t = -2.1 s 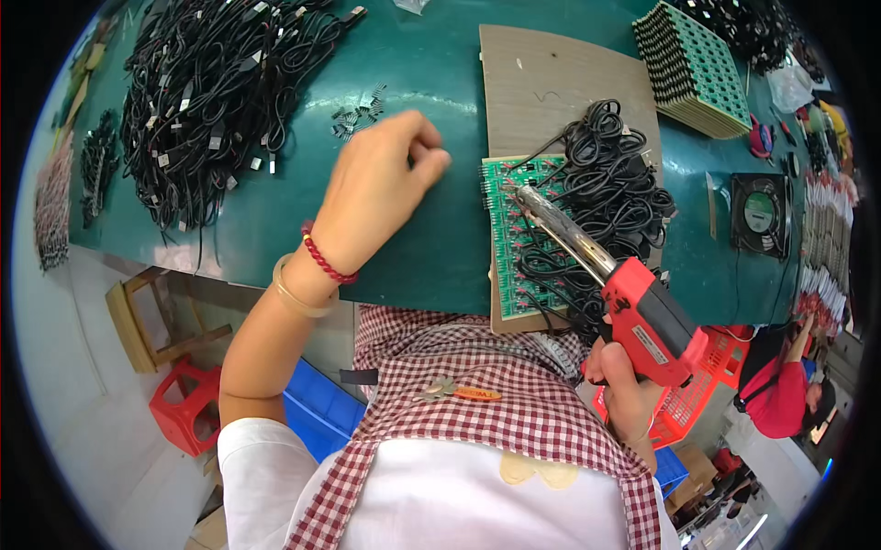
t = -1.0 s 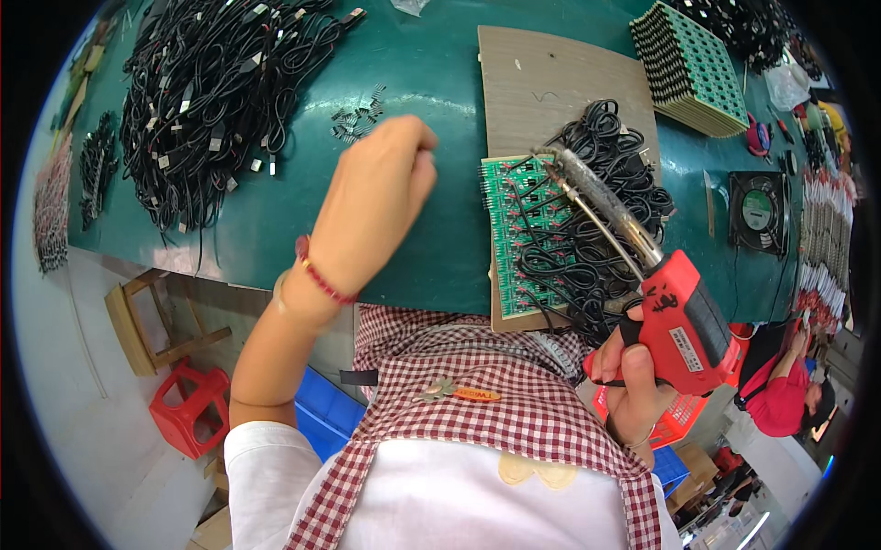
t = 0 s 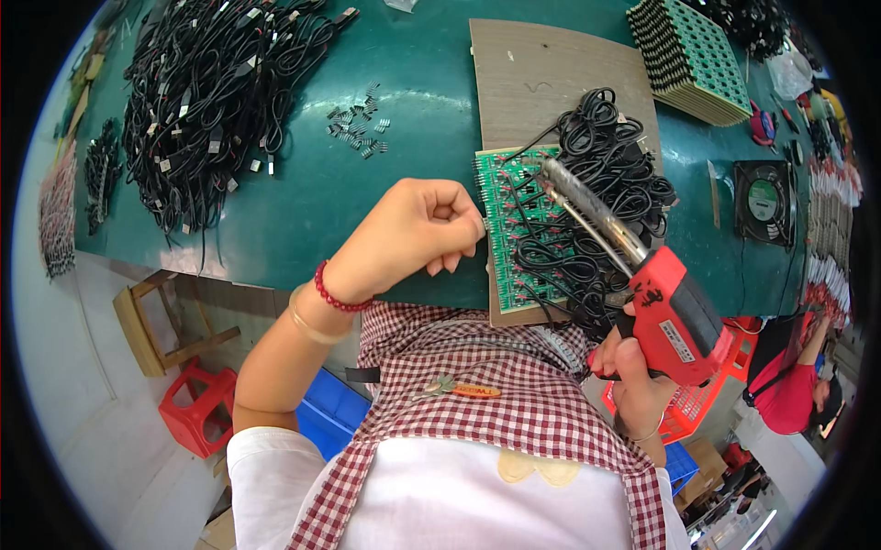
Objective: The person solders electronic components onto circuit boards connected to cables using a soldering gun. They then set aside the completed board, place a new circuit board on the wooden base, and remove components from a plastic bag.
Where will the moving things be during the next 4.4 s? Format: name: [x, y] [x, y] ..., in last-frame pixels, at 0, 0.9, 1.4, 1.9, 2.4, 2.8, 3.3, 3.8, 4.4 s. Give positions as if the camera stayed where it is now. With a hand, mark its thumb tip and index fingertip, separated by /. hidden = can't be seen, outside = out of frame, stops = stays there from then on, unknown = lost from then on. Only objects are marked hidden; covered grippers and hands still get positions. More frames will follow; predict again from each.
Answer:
red soldering gun: [657, 278] [620, 295] [614, 295] [618, 290] [614, 301] [631, 296] [640, 287] [624, 280] [626, 280]
small black pin connector: [485, 224] [486, 210] [488, 210] [487, 211] [487, 212] [487, 212] [485, 206] stops
right hand: [618, 342]/[626, 304] [598, 357]/[604, 328] [596, 352]/[595, 352] [599, 354]/[604, 330] [598, 357]/[594, 364] [605, 358]/[611, 333] [610, 352]/[620, 320] [602, 345]/[612, 322] [606, 347]/[618, 316]

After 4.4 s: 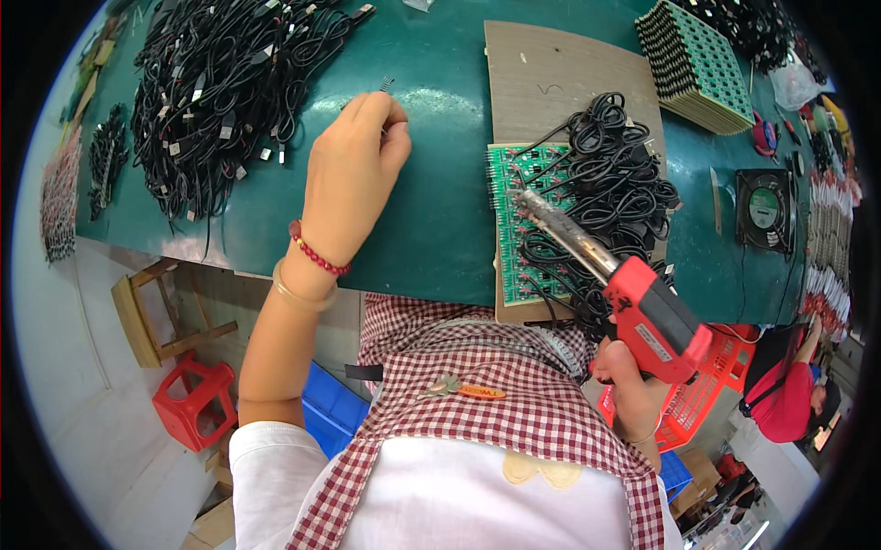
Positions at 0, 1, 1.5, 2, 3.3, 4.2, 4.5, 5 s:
red soldering gun: [629, 282] [660, 268] [608, 271] [633, 305] [637, 299] [633, 298] [628, 296] [672, 303]
small black pin connector: hidden [582, 349] [559, 354] [494, 219] stops
left hand: [400, 127]/[396, 123] [575, 353]/[572, 344] [537, 348]/[543, 344] [491, 221]/[483, 231] [490, 222]/[483, 230] [493, 219]/[484, 227] [489, 223]/[485, 229] [485, 219]/[480, 223]
right hand: [609, 348]/[621, 317] [581, 362]/[611, 297] [566, 356]/[572, 342] [609, 368]/[615, 330] [617, 365]/[621, 332] [615, 367]/[620, 345] [614, 366]/[621, 343] [647, 368]/[650, 340]

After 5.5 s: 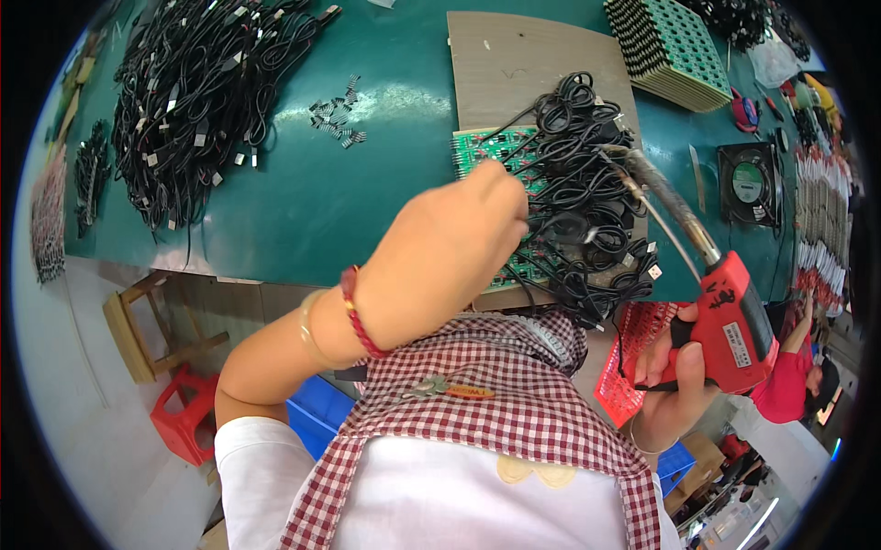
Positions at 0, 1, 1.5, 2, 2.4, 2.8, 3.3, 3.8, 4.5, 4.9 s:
red soldering gun: [723, 278] [603, 296] [654, 269] [602, 294] [647, 273] [613, 263] [614, 276] [594, 298] [613, 305] [604, 303]
small black pin connector: hidden hidden hidden [418, 224] [523, 330] [552, 344] [493, 279] [460, 228] [470, 220] [469, 221]
left hand: [510, 222]/[512, 204] [365, 142]/[353, 132] [401, 176]/[397, 173] [417, 226]/[411, 214] [517, 340]/[512, 316] [543, 357]/[542, 341] [489, 289]/[490, 287] [455, 228]/[450, 239] [466, 221]/[458, 232] [465, 221]/[458, 232]
right hand: [697, 342]/[689, 308] [583, 356]/[587, 329] [617, 340]/[615, 302] [583, 358]/[589, 329] [589, 350]/[598, 313] [557, 356]/[571, 305] [569, 348]/[575, 311] [572, 360]/[578, 323] [595, 364]/[591, 324] [582, 359]/[575, 353]

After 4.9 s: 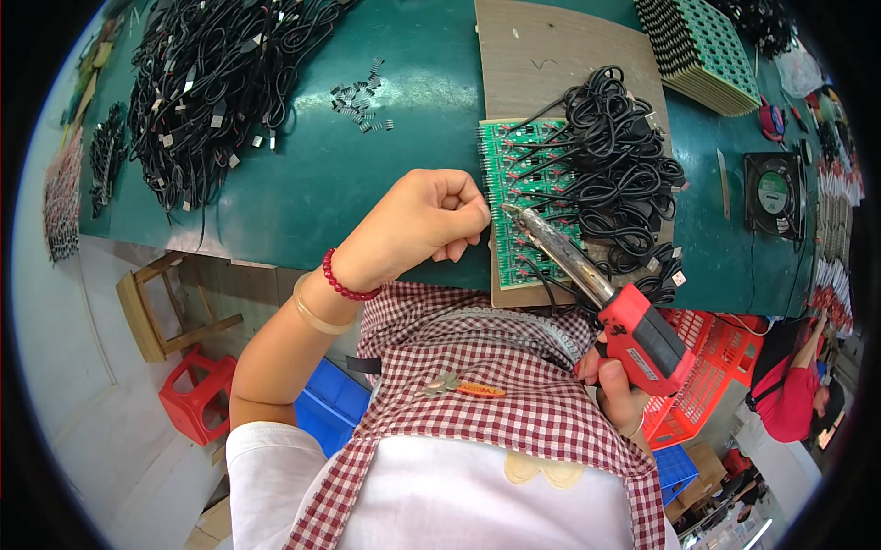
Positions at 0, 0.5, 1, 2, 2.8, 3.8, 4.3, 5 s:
red soldering gun: [624, 307] [623, 312] [618, 314] [675, 301] [739, 284] [618, 242] [639, 184] [661, 297]
small black pin connector: hidden hidden hidden hidden hidden [549, 328] [479, 189] [484, 207]
left hand: [487, 213]/[479, 224] [487, 213]/[479, 223] [485, 215]/[478, 224] [472, 145]/[481, 149] [405, 134]/[397, 127] [535, 330]/[537, 325] [474, 185]/[476, 191] [478, 207]/[467, 218]
right hand: [598, 363]/[592, 356] [596, 370]/[599, 337] [589, 373]/[586, 363] [649, 363]/[641, 320] [711, 346]/[693, 298] [559, 339]/[576, 283] [573, 285]/[592, 227] [636, 359]/[628, 318]

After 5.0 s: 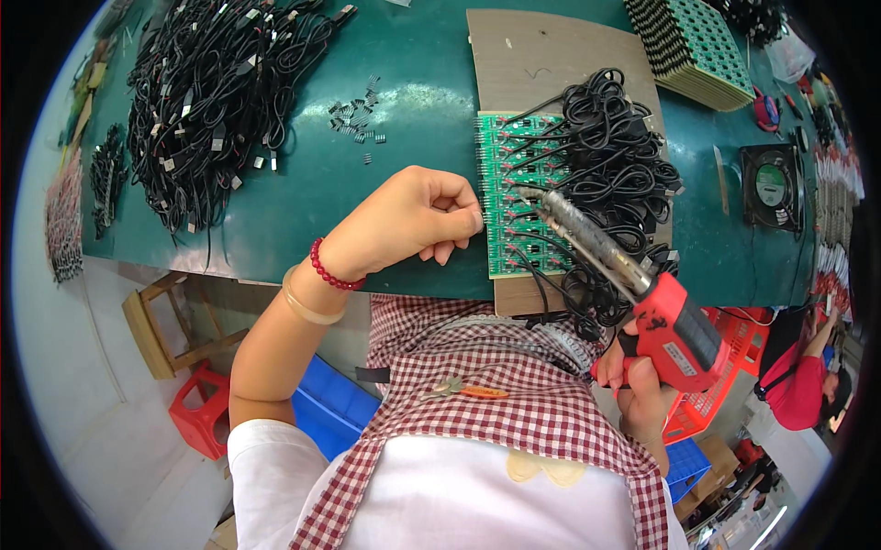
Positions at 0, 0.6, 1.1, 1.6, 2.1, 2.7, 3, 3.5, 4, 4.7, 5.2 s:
red soldering gun: [661, 298] [623, 311] [620, 310] [622, 312] [615, 317] [640, 312] [591, 298] [606, 232] [562, 238] [651, 295] [617, 326]
small black pin connector: hidden hidden hidden hidden hidden hidden hidden hidden [546, 328] [474, 247] [484, 232]
left hand: [478, 220]/[469, 231] [482, 222]/[470, 232] [479, 224]/[471, 233] [481, 223]/[471, 231] [481, 223]/[471, 232] [392, 166]/[378, 153] [361, 153]/[354, 152] [535, 295]/[540, 292] unknown
right hand: [638, 361]/[630, 321] [593, 371]/[591, 361] [591, 371]/[590, 359] [592, 374]/[593, 357] [588, 380]/[586, 364] [606, 375]/[612, 337] [575, 365]/[595, 328] [577, 328]/[588, 285] [550, 338]/[577, 278] [606, 358]/[617, 313] [594, 381]/[586, 371]

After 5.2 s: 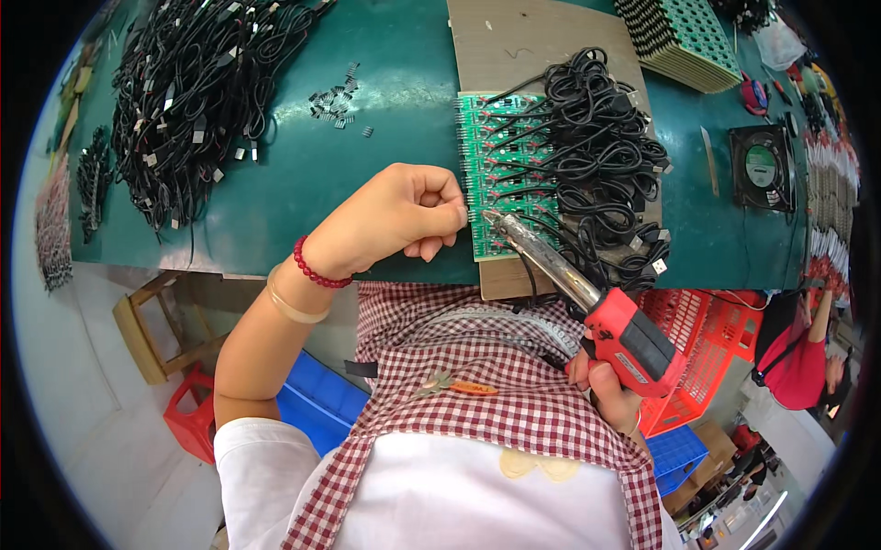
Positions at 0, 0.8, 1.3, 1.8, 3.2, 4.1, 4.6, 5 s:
red soldering gun: [608, 311] [605, 314] [607, 311] [620, 317] [627, 267] [627, 311] [607, 320] [603, 319]
small black pin connector: [368, 132] [368, 132] [368, 132] [368, 132] [551, 352] [470, 233] stops
left hand: [465, 217]/[454, 224] [465, 218]/[456, 225] [468, 219]/[456, 225] [467, 219]/[456, 226] [547, 353]/[543, 341] [468, 233]/[460, 243] stops
right hand: [587, 368]/[579, 358] [575, 373]/[572, 358] [580, 369]/[578, 350] [591, 374]/[589, 349] [556, 358]/[573, 304] [595, 369]/[600, 328] [577, 376]/[576, 364] [571, 378]/[571, 367]

